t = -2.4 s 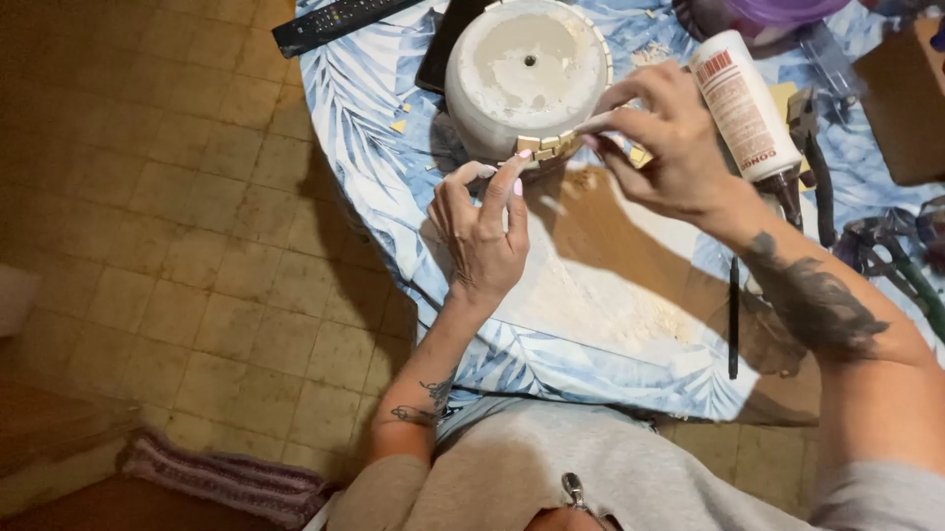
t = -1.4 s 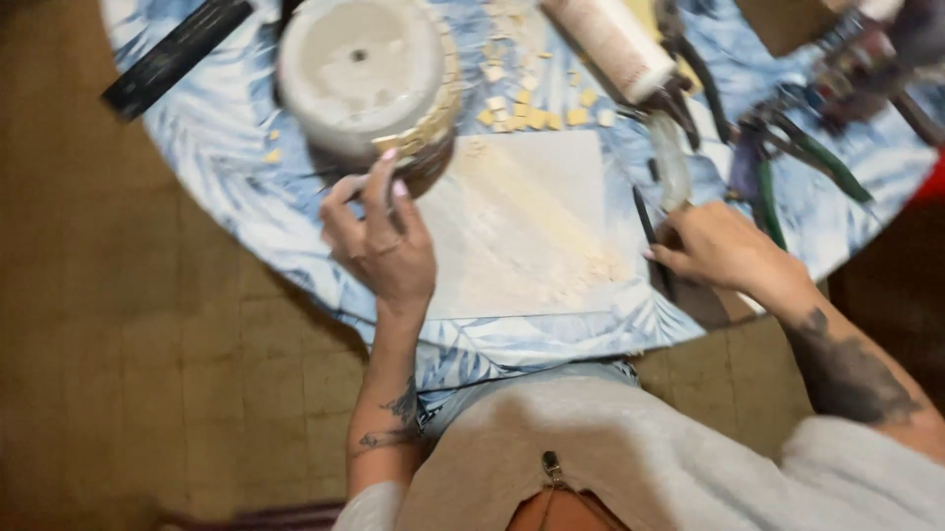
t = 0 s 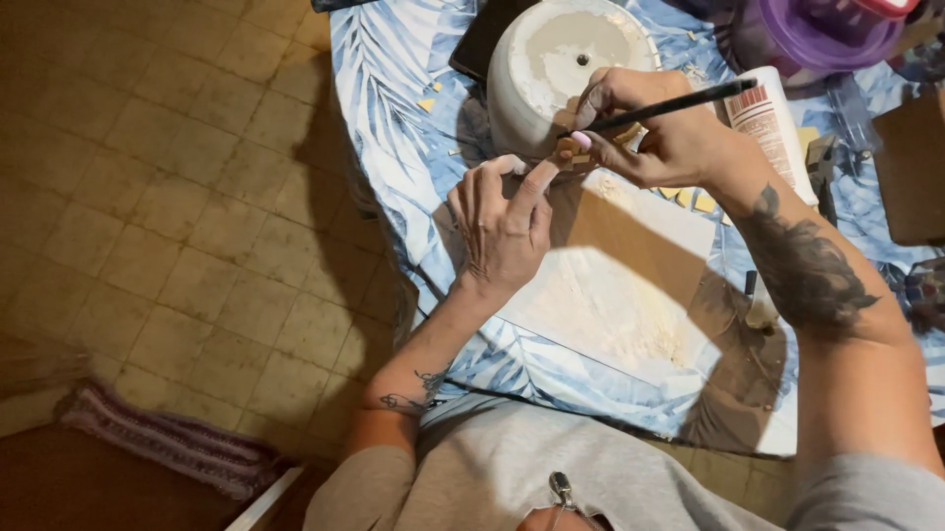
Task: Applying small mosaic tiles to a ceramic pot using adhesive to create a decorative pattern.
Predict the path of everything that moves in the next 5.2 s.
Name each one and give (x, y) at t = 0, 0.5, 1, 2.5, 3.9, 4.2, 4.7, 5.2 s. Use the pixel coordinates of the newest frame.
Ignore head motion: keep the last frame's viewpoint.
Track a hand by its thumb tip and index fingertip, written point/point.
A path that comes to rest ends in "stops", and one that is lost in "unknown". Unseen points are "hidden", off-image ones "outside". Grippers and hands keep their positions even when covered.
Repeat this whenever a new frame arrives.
black pencil: (669, 106) (645, 108) (649, 112) (651, 115) (646, 124) (651, 125) (652, 126) (659, 127)
right hand: (579, 137)/(582, 127) (581, 141)/(585, 133) (582, 138)/(591, 132) (582, 136)/(584, 136) (579, 144)/(585, 140) (584, 142)/(590, 139) stops

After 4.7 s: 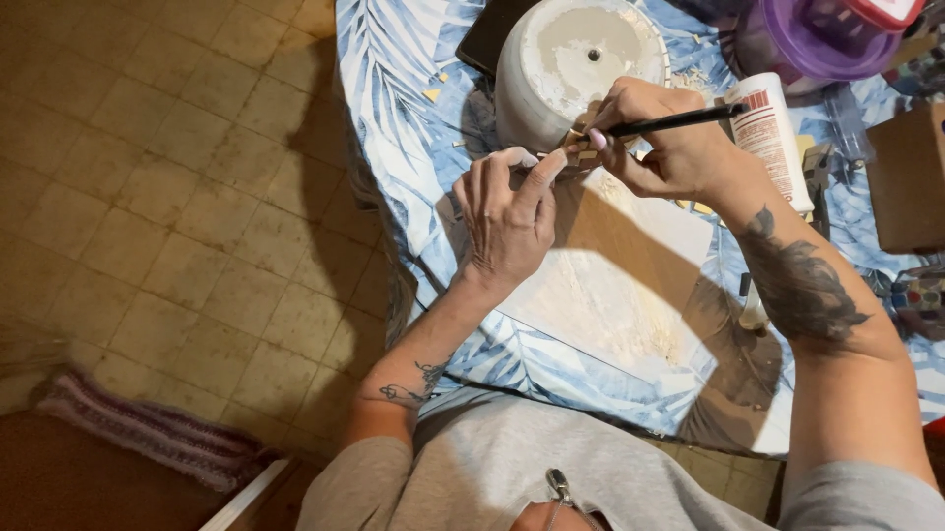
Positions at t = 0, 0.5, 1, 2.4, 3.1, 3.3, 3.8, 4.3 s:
black pencil: (661, 122) (668, 123) (701, 129) (720, 171) (833, 315) (842, 330) hidden hidden
small yellow mosaic tile: (571, 143) (574, 141) (577, 140) (635, 150) (735, 274) (726, 304) (666, 296) (649, 315)
glass cutter with translucent handle: (753, 304) (753, 304) (753, 304) (753, 304) (753, 304) (753, 304) (753, 304) (771, 271)
left hand: (532, 181)/(563, 152) (536, 178)/(564, 151) (538, 178)/(567, 149) (594, 198)/(584, 169) (752, 277)/(722, 294) (730, 299)/(704, 308) (665, 291)/(645, 303) (644, 313)/(631, 315)
right hand: (599, 139)/(598, 136) (599, 137)/(603, 137) (619, 127)/(618, 132) (642, 147)/(652, 138) (725, 276)/(757, 261) (779, 279)/(785, 269) (808, 260)/(838, 301) (755, 280)/(793, 294)

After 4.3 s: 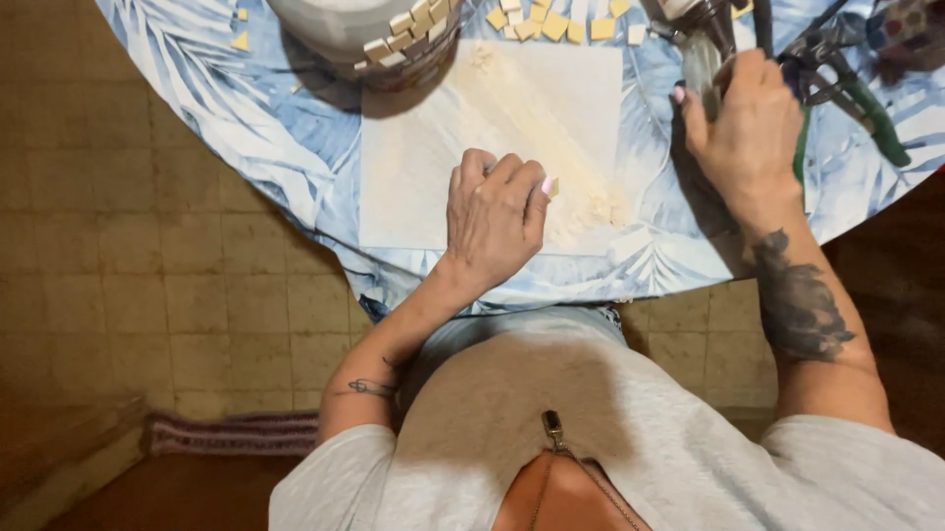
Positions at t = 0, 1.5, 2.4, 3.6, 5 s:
small yellow mosaic tile: (552, 187) (519, 195) stops
glass cutter with translucent handle: (701, 66) (576, 204) stops
left hand: (545, 188)/(535, 195) (534, 255)/(510, 187) stops
right hand: (688, 85)/(733, 85) (575, 223)/(587, 201) (571, 223)/(582, 208) stops

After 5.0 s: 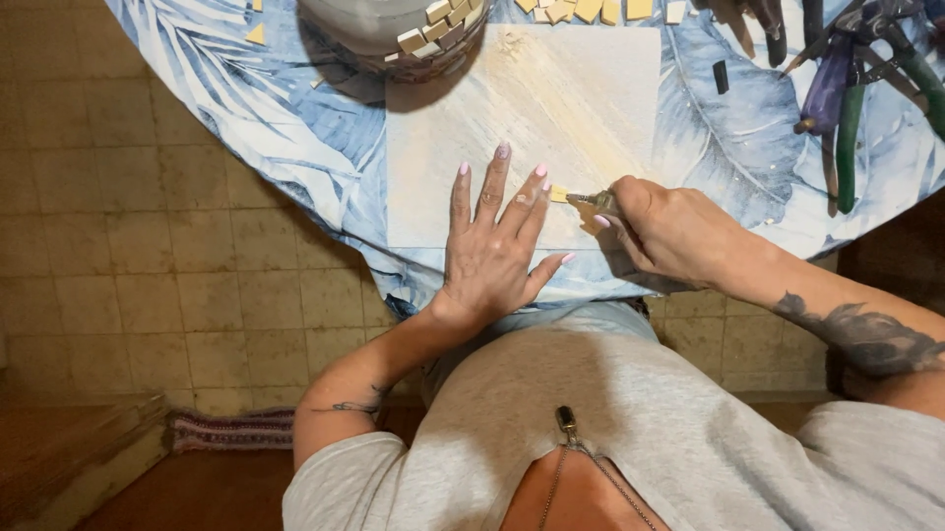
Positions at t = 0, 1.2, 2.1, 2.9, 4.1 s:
small yellow mosaic tile: (558, 193) (558, 194) (556, 192) (557, 197) (594, 200)
glass cutter with translucent handle: (610, 202) (601, 201) (595, 199) (591, 196) (775, 104)
left hand: (574, 253)/(549, 188) (570, 251)/(551, 188) (566, 250)/(549, 189) (566, 254)/(553, 190) (595, 198)/(587, 192)
right hand: (610, 224)/(622, 200) (610, 228)/(622, 220) (597, 214)/(615, 217) (593, 220)/(616, 209) unknown

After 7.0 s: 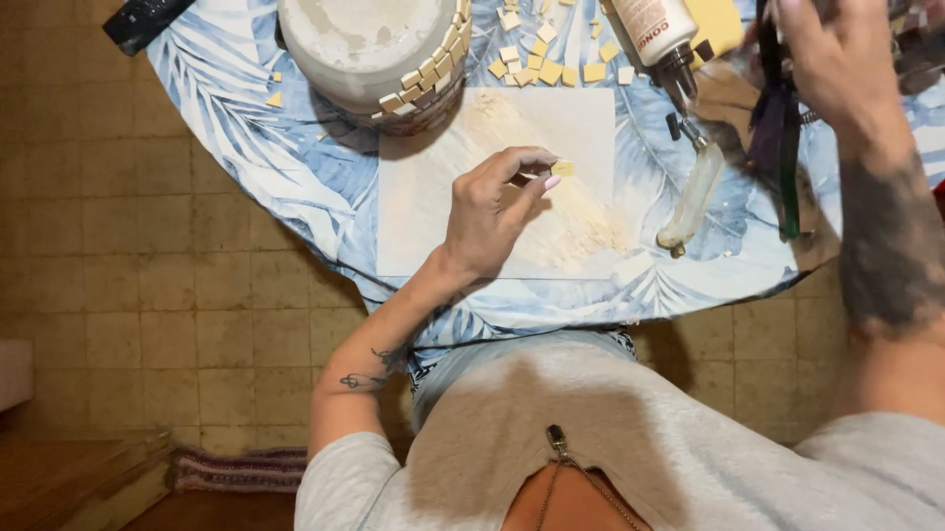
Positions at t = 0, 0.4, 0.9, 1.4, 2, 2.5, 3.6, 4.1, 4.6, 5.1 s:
black flat-jaw pliers: (771, 66) (679, 174) (662, 181) (664, 185) (665, 185) (669, 185) (665, 189) stops
left hand: (553, 180)/(552, 162) (551, 180)/(553, 163) (556, 182)/(557, 164) (561, 183)/(565, 166) (566, 183)/(571, 166) (554, 167)/(555, 176) (569, 168)/(557, 194) (567, 164)/(561, 192) stops
right hand: (775, 8)/(762, 41) (703, 208)/(714, 203) (686, 214)/(709, 207) (686, 217)/(713, 212) (684, 217)/(707, 214) (687, 218)/(712, 213) (683, 222)/(709, 219) (712, 213)/(712, 205) (695, 210)/(700, 213) (701, 212)/(691, 215)

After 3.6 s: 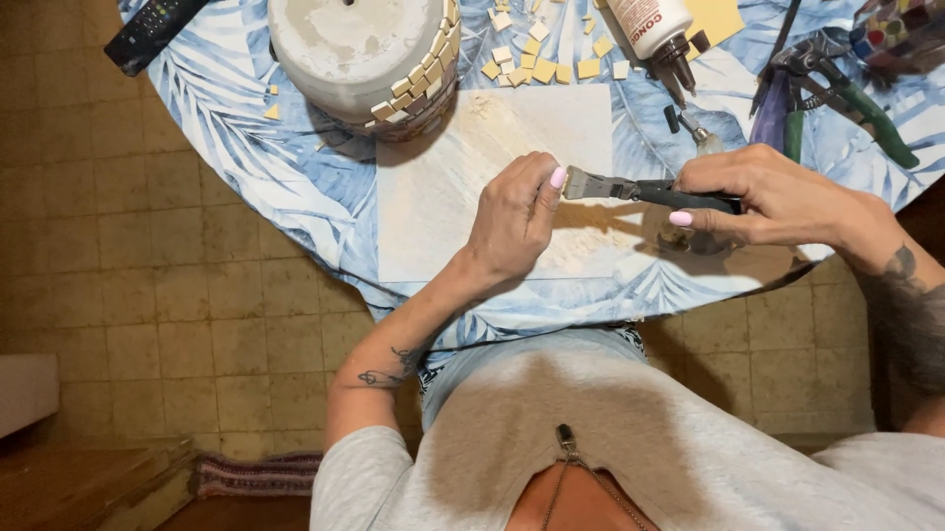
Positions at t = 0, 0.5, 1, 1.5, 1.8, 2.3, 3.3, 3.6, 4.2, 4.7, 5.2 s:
small yellow mosaic tile: (565, 183) (562, 175) hidden hidden hidden hidden (552, 140) (552, 150) (552, 169) (558, 188) (561, 174)
black flat-jaw pliers: (657, 190) (656, 188) (658, 187) (656, 188) (654, 187) (716, 153) (777, 35) stops
left hand: (557, 175)/(548, 200) (555, 171)/(552, 198) (553, 168)/(547, 195) (552, 169)/(546, 196) (550, 168)/(544, 195) (559, 141)/(557, 169) (538, 133)/(540, 166) (520, 134)/(528, 166) (530, 166)/(539, 192) (546, 180)/(553, 208) (522, 204)/(547, 166)
right hand: (678, 222)/(706, 217) (710, 210)/(709, 202) (692, 208)/(698, 210) (699, 209)/(689, 212) (696, 206)/(673, 181) (760, 182)/(748, 181) (560, 134)/(570, 154) (566, 47)/(574, 69) (565, 160)/(566, 199) (570, 179)/(565, 209) (569, 170)/(566, 209)

